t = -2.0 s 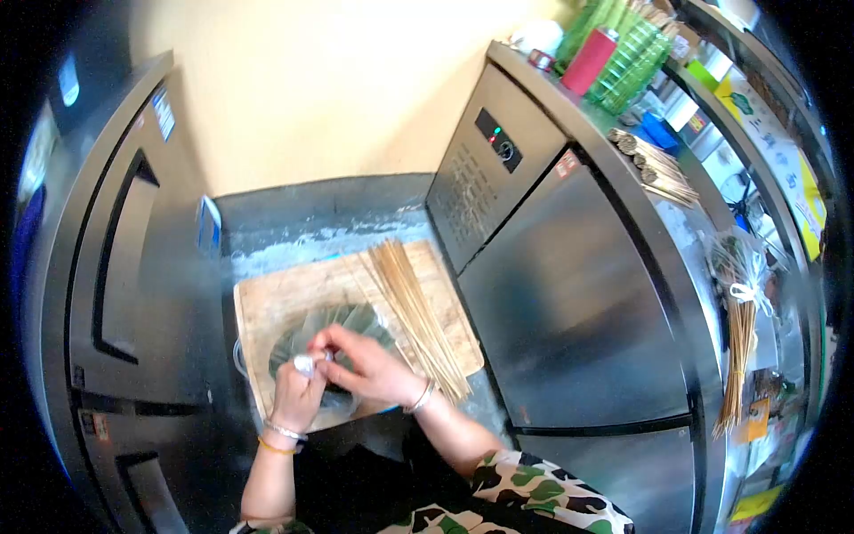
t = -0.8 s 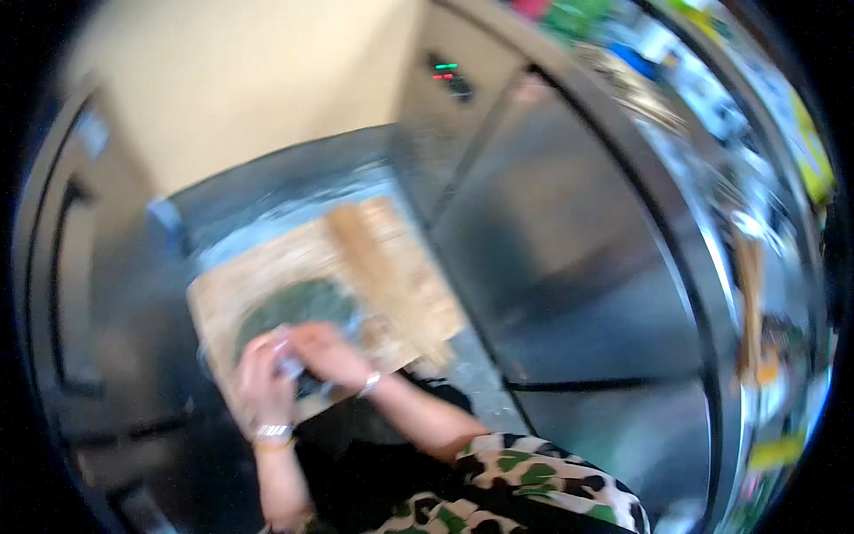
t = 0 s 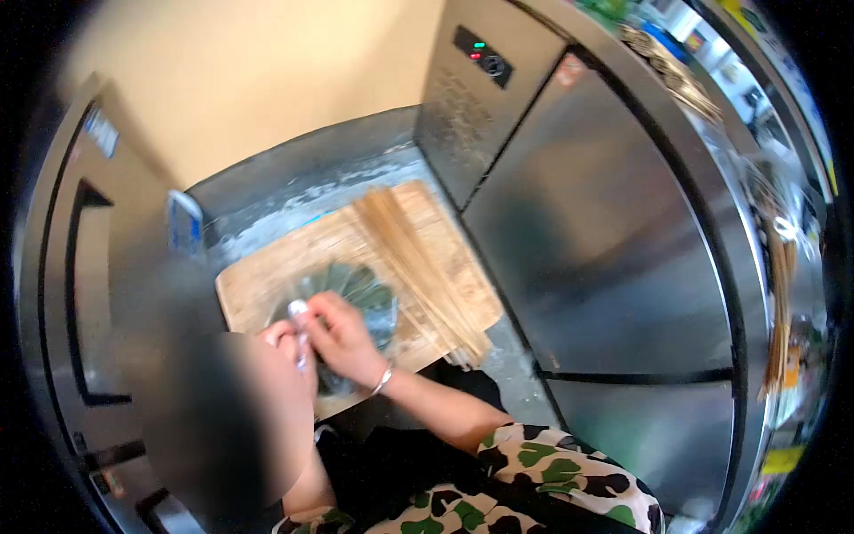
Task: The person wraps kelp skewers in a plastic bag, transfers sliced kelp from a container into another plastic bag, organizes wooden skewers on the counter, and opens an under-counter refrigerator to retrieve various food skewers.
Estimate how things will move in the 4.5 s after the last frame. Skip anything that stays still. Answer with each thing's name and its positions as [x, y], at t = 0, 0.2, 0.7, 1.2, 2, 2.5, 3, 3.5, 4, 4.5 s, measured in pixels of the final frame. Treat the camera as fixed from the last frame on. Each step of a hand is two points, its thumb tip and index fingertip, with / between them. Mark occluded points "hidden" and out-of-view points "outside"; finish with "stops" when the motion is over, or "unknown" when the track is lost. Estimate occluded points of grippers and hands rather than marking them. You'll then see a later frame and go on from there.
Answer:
clear plastic bag of kelp: [342, 310] [328, 333] [341, 316] [324, 325] [339, 328] [334, 326] [283, 291] stops
wooden cutting board: [358, 294] [358, 294] [358, 294] [358, 294] [358, 294] [358, 294] [356, 302] [325, 280] [324, 268] [324, 268]
small bunch of wooden skewers: [418, 276] [418, 276] [418, 276] [418, 276] [418, 276] [418, 276] [418, 276] [418, 276] [364, 249] [348, 231]
left hand: [305, 339]/[300, 340] [294, 353]/[285, 355] [309, 346]/[297, 323] [304, 335]/[296, 342] [302, 348]/[295, 341] [311, 371]/[304, 373] [340, 386]/[351, 377] [289, 359]/[299, 350] [328, 376]/[332, 374] [316, 363]/[320, 360]
right hand: [305, 319]/[310, 319] [339, 285]/[340, 289] [294, 338]/[297, 331] [314, 312]/[327, 313] [320, 332]/[310, 331] [339, 317]/[332, 313] [464, 284]/[458, 280] [426, 270]/[422, 264] [357, 304]/[386, 253] [366, 271]/[373, 262]

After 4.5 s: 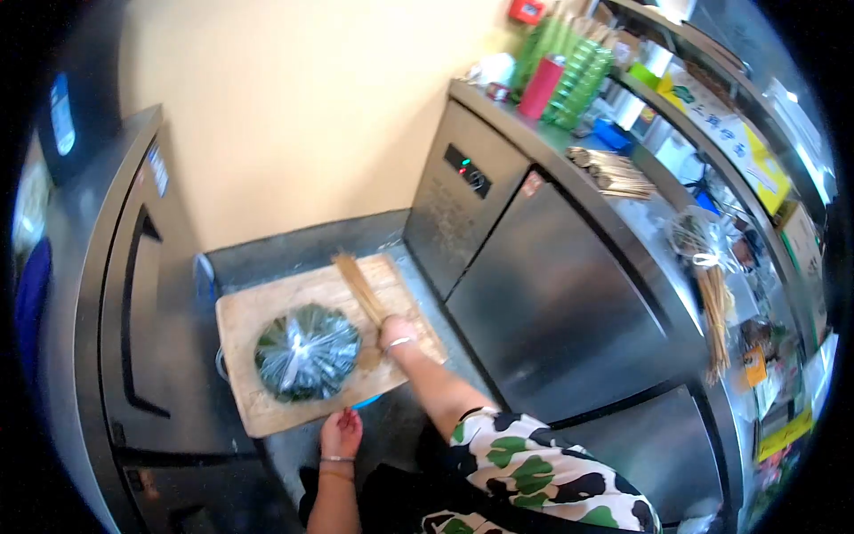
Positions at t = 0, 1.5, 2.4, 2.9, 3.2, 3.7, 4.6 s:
small bunch of wooden skewers: [374, 304] [455, 380] [551, 169] [612, 77] [651, 69] [659, 104] [617, 137]
bunch of kelp skewers in a plastic bag: [707, 271] [707, 271] [707, 271] [696, 265] [704, 258] [705, 250] [705, 250]
left hand: [340, 411]/[343, 409] [446, 368]/[462, 368] [557, 203]/[553, 219] [617, 103]/[609, 110] [649, 86]/[646, 90] [658, 119]/[653, 121] [623, 156]/[616, 154]
right hand: [385, 337]/[390, 330] [618, 181]/[622, 177] [627, 202]/[630, 182] [713, 315]/[722, 305] [722, 287]/[726, 280] [686, 187]/[688, 196] [643, 181]/[642, 192]

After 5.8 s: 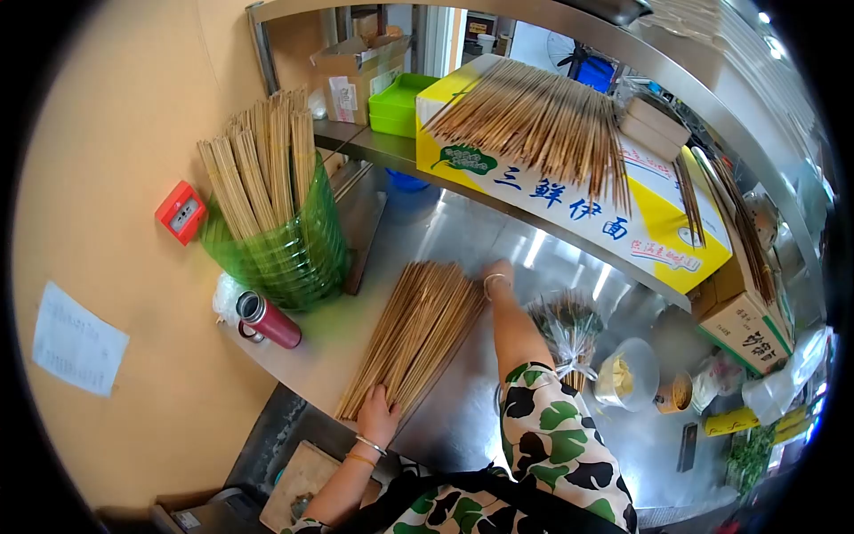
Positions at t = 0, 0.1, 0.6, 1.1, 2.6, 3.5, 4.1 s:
small bunch of wooden skewers: [400, 358] [399, 361] [401, 387] [369, 380] [415, 416] [474, 396] [371, 400]
left hand: [397, 404]/[384, 394] [398, 403]/[385, 393] [416, 381]/[419, 386] [398, 408]/[391, 408] [425, 421]/[433, 420] [483, 410]/[476, 380] [430, 414]/[433, 423]
right hand: [486, 262]/[491, 268] [509, 242]/[510, 247] [437, 404]/[431, 410] [456, 408]/[456, 396] [446, 425]/[439, 421] [433, 419]/[441, 399] [460, 477]/[468, 401]

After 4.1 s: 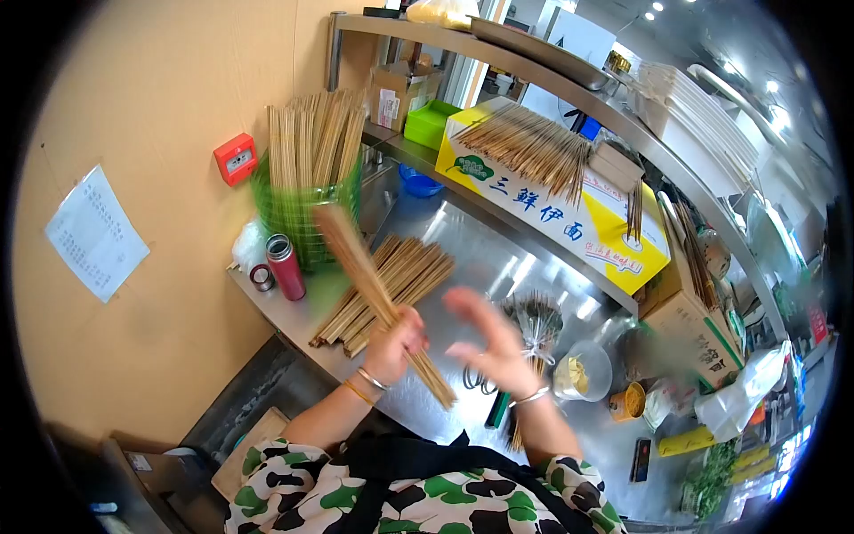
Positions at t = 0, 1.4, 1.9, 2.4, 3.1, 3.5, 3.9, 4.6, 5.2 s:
small bunch of wooden skewers: [384, 306] [420, 421] [438, 427] [434, 422] [445, 428] [440, 427] [491, 401] [490, 365] [435, 391]
yellow rubber band: hidden hidden hidden hidden [639, 398] [639, 401] [630, 387] [534, 371] [501, 394]
left hand: [426, 321]/[426, 333] [422, 436]/[414, 434] [439, 445]/[431, 439] [435, 428]/[423, 435] [448, 436]/[433, 444] [443, 435]/[431, 441] [508, 408]/[497, 410] [516, 364]/[509, 365] [486, 403]/[473, 388]
right hand: [448, 352]/[460, 294] [442, 471]/[443, 470] [480, 475]/[475, 474] [642, 398]/[644, 393] [646, 396]/[647, 394] [649, 392]/[648, 393] [642, 381]/[641, 380] [562, 379]/[558, 371] [501, 407]/[517, 386]

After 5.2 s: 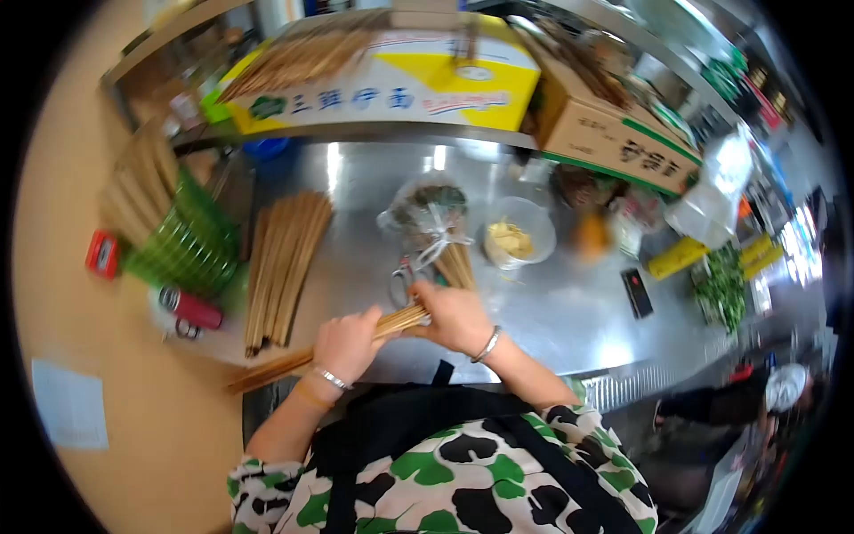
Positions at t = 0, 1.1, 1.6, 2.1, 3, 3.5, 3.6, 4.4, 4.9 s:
small bunch of wooden skewers: [334, 350] [350, 347] [364, 317] [376, 315] [372, 336] [384, 339] [371, 336] [315, 260] [301, 261]
yellow rubber band: [407, 315] [398, 314] [400, 343] [397, 313] [432, 313] [432, 323] [430, 320] hidden hidden
left hand: [394, 334]/[371, 325] [392, 325]/[387, 310] [377, 306]/[386, 310] [389, 316]/[393, 301] [418, 331]/[420, 304] [424, 335]/[436, 306] [415, 330]/[427, 301] [252, 328]/[243, 321] [283, 281]/[265, 275]
right hand: [418, 327]/[421, 296] [422, 354]/[402, 314] [430, 332]/[431, 352] [414, 366]/[396, 346] [505, 269]/[486, 268] [505, 272]/[480, 273] [511, 270]/[472, 270] [320, 313]/[324, 293] [275, 264]/[281, 264]

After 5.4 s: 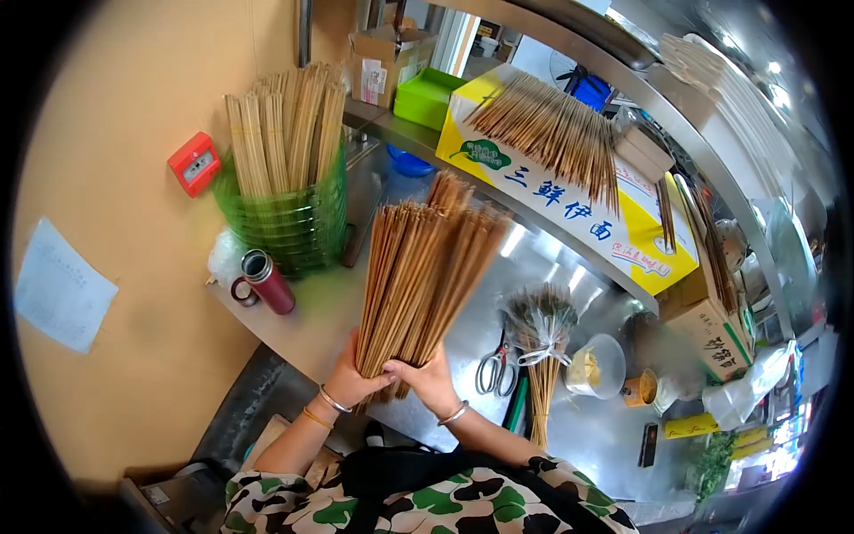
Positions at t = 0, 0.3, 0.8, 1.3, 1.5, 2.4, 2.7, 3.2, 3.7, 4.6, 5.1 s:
small bunch of wooden skewers: [447, 300] [441, 352] [405, 334] [380, 296] [380, 286] [383, 316] stops
large pile of bundled wooden skewers: [407, 287] [416, 348] [380, 328] [359, 290] [363, 279] [356, 296] stops
bunch of kelp skewers in a plastic bag: [542, 351] [542, 351] [542, 351] [542, 351] [542, 351] [545, 350] [544, 349] [584, 410] [533, 417] [494, 392] [494, 392]
scissors: [499, 363] [499, 363] [499, 363] [499, 363] [499, 363] [478, 336] [421, 322] [411, 323] stops
green stick-shaped tool: [518, 402] [518, 402] [518, 402] [518, 402] [518, 402] [518, 402] [518, 402] [530, 409] [529, 423] [525, 452] hidden
left hand: [398, 376]/[377, 331] [397, 381]/[378, 327] [385, 356]/[374, 331] [359, 312]/[347, 284] [361, 326]/[359, 288] [465, 355]/[474, 341] [422, 348]/[427, 330] [527, 424]/[532, 405] [465, 510]/[473, 504] outside outside
right hand: [388, 361]/[407, 326] [397, 362]/[384, 351] [380, 342]/[368, 341] [371, 287]/[358, 285] [381, 292]/[382, 289] [531, 402]/[548, 390] [531, 398]/[547, 389] [554, 469]/[567, 455] [531, 470]/[538, 458] [440, 476]/[440, 455] [445, 477]/[443, 454]

